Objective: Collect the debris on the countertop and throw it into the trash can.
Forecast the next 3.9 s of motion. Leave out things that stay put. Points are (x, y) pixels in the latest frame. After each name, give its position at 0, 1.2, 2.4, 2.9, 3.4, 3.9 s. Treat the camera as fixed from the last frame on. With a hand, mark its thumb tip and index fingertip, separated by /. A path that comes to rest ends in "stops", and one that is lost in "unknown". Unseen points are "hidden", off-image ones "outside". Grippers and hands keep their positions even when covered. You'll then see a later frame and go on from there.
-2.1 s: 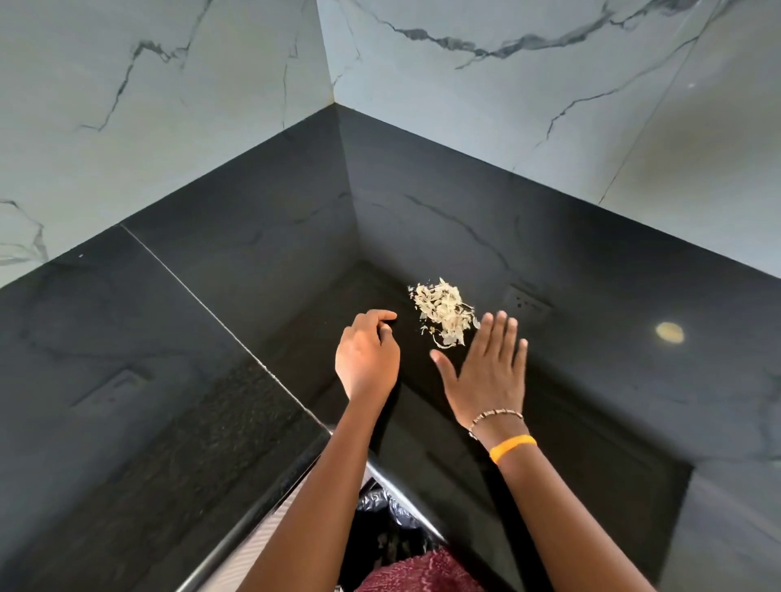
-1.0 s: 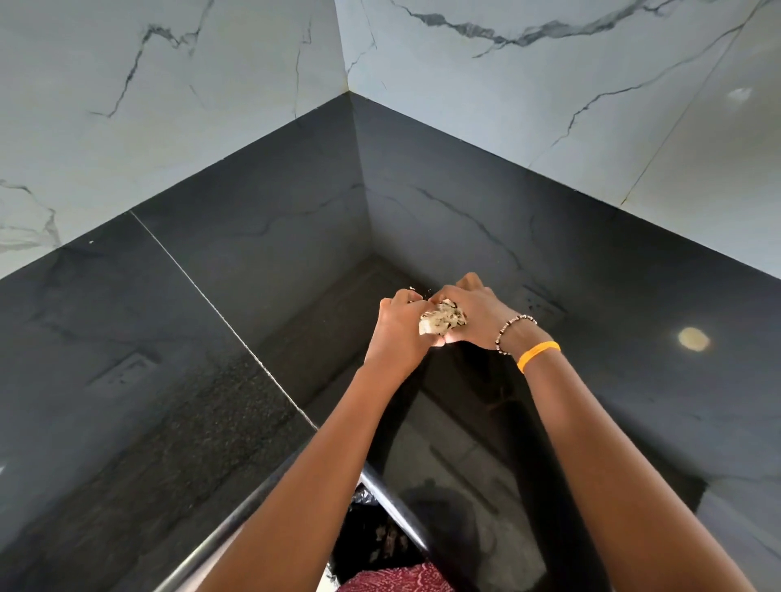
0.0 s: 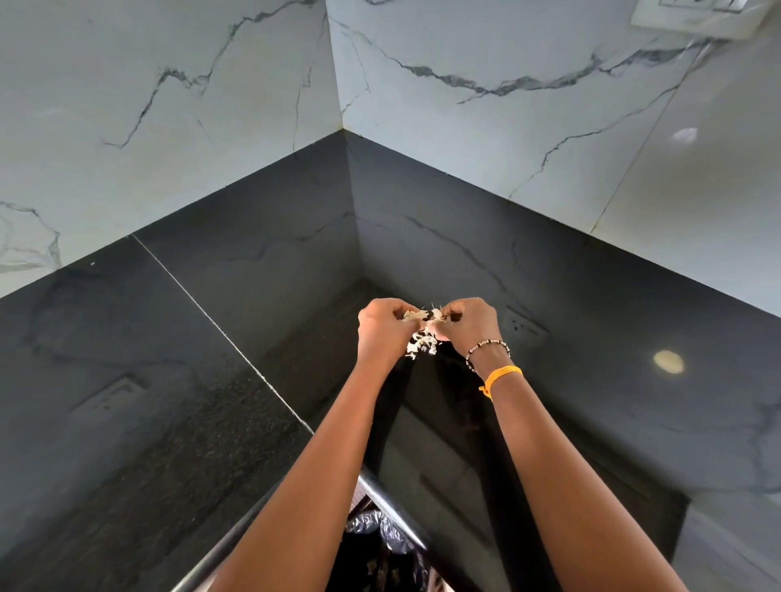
large clump of pale garlic peels: (425, 315) (350, 556) (354, 583) hidden hidden hidden
left hand: (419, 322)/(423, 317) (345, 558)/(343, 542) outside/(343, 591) (318, 588)/(330, 582) (299, 438)/(317, 433) (390, 328)/(402, 319)
right hand: (437, 325)/(435, 321) (358, 566)/(358, 578) outside (344, 588)/outside (370, 493)/(352, 457) (374, 413)/(374, 362)

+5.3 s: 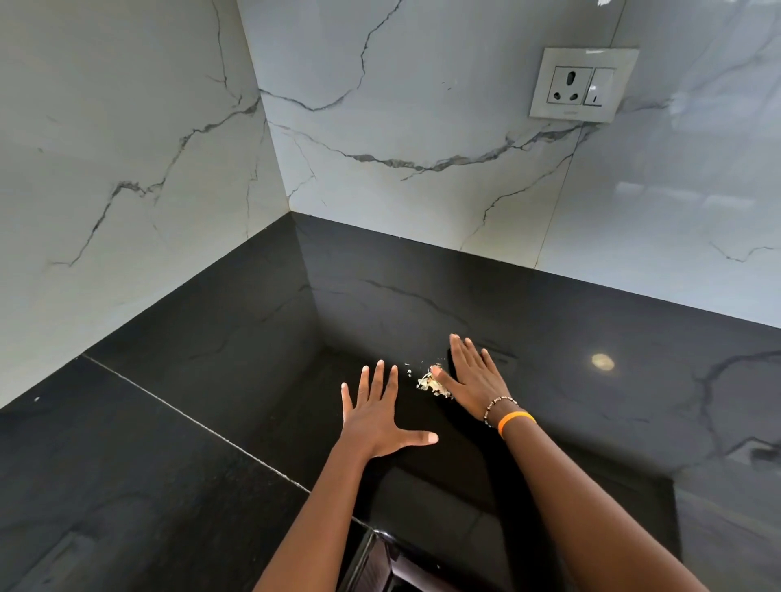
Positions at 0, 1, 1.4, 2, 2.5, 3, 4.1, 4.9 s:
small bunch of pale garlic peel scraps: (431, 383) (419, 388) (415, 391) (410, 397) (411, 412) (414, 398) (390, 396) (361, 396)
left hand: (435, 435)/(393, 362) (426, 447)/(391, 364) (427, 448)/(380, 360) (426, 453)/(382, 360) (413, 392)/(374, 357) (365, 361)/(379, 355) (370, 365)/(404, 357) (352, 368)/(372, 353)
right hand: (436, 365)/(454, 333) (435, 358)/(449, 325) (397, 395)/(385, 373) (397, 408)/(419, 360) (414, 406)/(387, 381) (424, 403)/(416, 400) (389, 372)/(379, 377) (394, 383)/(416, 344)

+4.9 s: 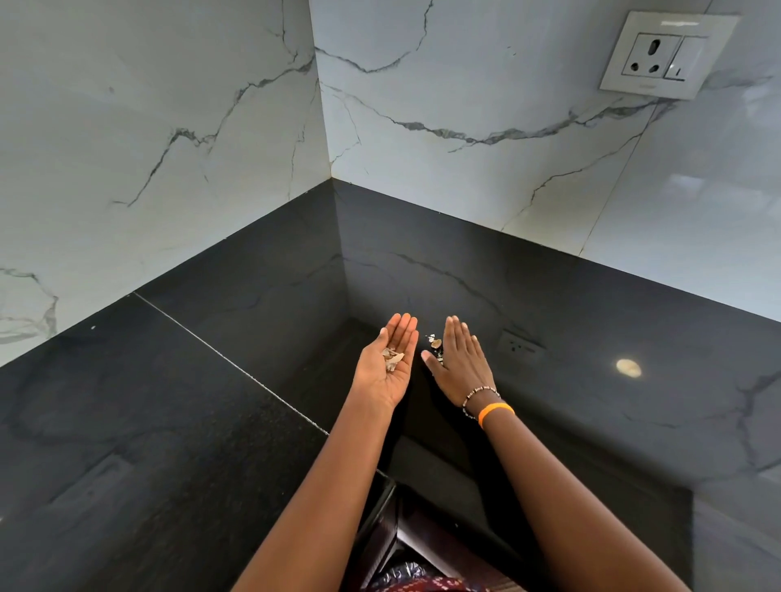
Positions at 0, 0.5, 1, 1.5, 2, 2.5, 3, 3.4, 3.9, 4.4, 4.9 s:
small bunch of pale garlic peel scraps: (392, 359) (399, 362) (401, 363) (403, 362) (399, 366) (406, 369) (408, 364) (396, 362) (392, 362) (386, 360) (402, 361)
left hand: (386, 331)/(408, 319) (392, 332)/(419, 321) (394, 332)/(422, 323) (395, 334)/(425, 323) (387, 341)/(417, 328) (395, 339)/(415, 334) (410, 354)/(421, 323) (391, 334)/(411, 322) (391, 346)/(404, 327) (389, 345)/(397, 316) (410, 345)/(411, 315)
right hand: (425, 352)/(451, 316) (429, 363)/(423, 338) (436, 390)/(421, 358) (440, 365)/(432, 361) (426, 344)/(418, 338) (410, 348)/(395, 354) (434, 357)/(450, 326) (419, 381)/(459, 345) (449, 376)/(443, 349) (409, 389)/(440, 345) (436, 368)/(443, 329)

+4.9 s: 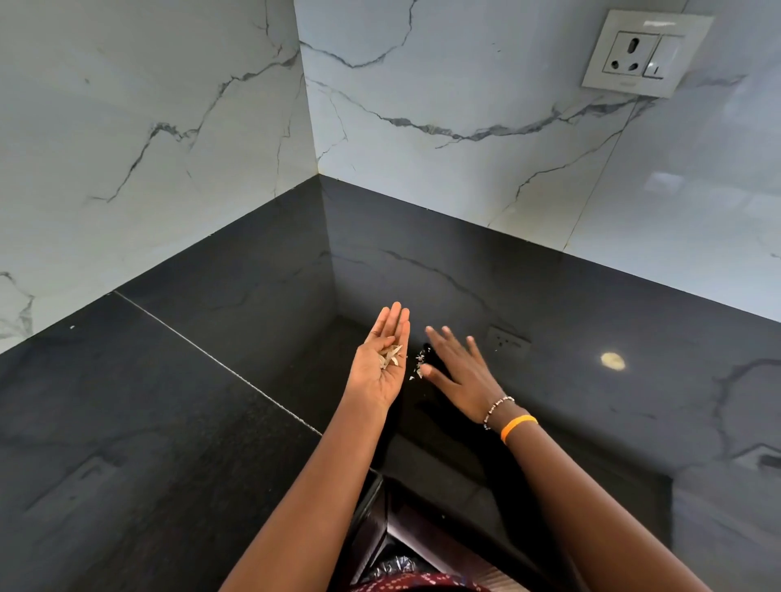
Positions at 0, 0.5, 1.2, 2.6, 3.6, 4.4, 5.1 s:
small bunch of pale garlic peel scraps: (389, 356) (391, 360) (378, 357) (385, 358) (365, 358) (355, 357) (362, 360)
left hand: (397, 340)/(398, 310) (406, 351)/(406, 311) (374, 326)/(391, 309) (365, 331)/(394, 324) (346, 327)/(381, 307) (339, 326)/(370, 308) (355, 329)/(382, 312)
right hand: (423, 362)/(430, 324) (416, 368)/(448, 331) (401, 376)/(403, 335) (391, 324)/(378, 332) (378, 421)/(378, 368) (394, 353)/(430, 321) (400, 373)/(414, 333)

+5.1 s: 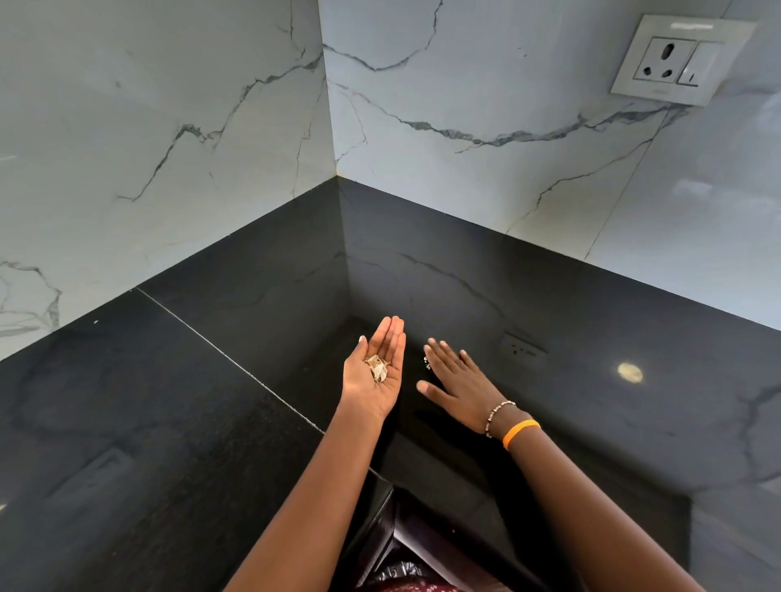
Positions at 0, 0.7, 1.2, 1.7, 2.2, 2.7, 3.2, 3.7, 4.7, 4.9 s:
small bunch of pale garlic peel scraps: (376, 367) (338, 383) (330, 375) (337, 375) (351, 376) (364, 376) (353, 378) (361, 378) (346, 373) (350, 375)
left hand: (370, 335)/(398, 320) (330, 349)/(356, 331) (321, 342)/(348, 323) (328, 340)/(356, 322) (339, 342)/(369, 324) (353, 344)/(384, 327) (340, 349)/(369, 330) (349, 348)/(381, 337) (329, 340)/(360, 320) (335, 341)/(366, 324)
right hand: (414, 382)/(428, 341) (389, 370)/(430, 332) (368, 391)/(380, 344) (398, 380)/(450, 346) (415, 364)/(409, 340) (421, 337)/(414, 341) (392, 332)/(393, 323) (354, 347)/(344, 325) (378, 373)/(410, 333) (418, 354)/(411, 329)

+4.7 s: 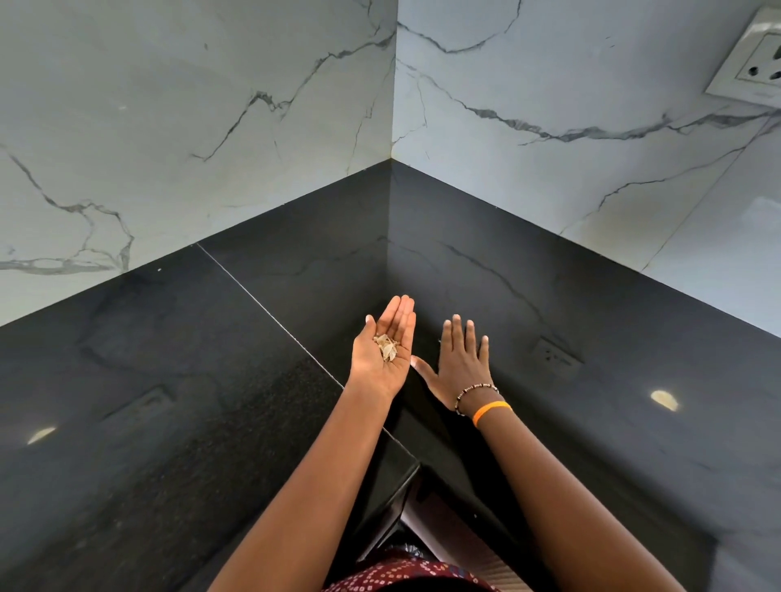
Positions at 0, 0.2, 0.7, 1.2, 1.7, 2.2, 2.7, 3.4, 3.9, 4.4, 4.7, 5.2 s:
small bunch of pale garlic peel scraps: (386, 348) (390, 350) (389, 352) (399, 355) (403, 356) (386, 354) (378, 351) (382, 353) (388, 347) (371, 346) stops
left hand: (373, 314)/(406, 299) (379, 316)/(411, 303) (380, 318)/(411, 306) (388, 323)/(420, 310) (385, 325)/(419, 317) (374, 323)/(405, 306) (365, 319)/(396, 303) (371, 323)/(400, 307) (373, 318)/(406, 301) (359, 315)/(388, 295) (361, 315)/(390, 297) (363, 320)/(392, 302)
right hand: (415, 354)/(450, 320) (457, 341)/(452, 316) (437, 335)/(439, 336) (442, 315)/(442, 323) (408, 323)/(396, 337) (464, 342)/(492, 325) (443, 342)/(441, 325) (430, 321)/(425, 325) (424, 308)/(422, 312) (431, 325)/(428, 325) (433, 317)/(432, 324) (439, 326)/(436, 327)

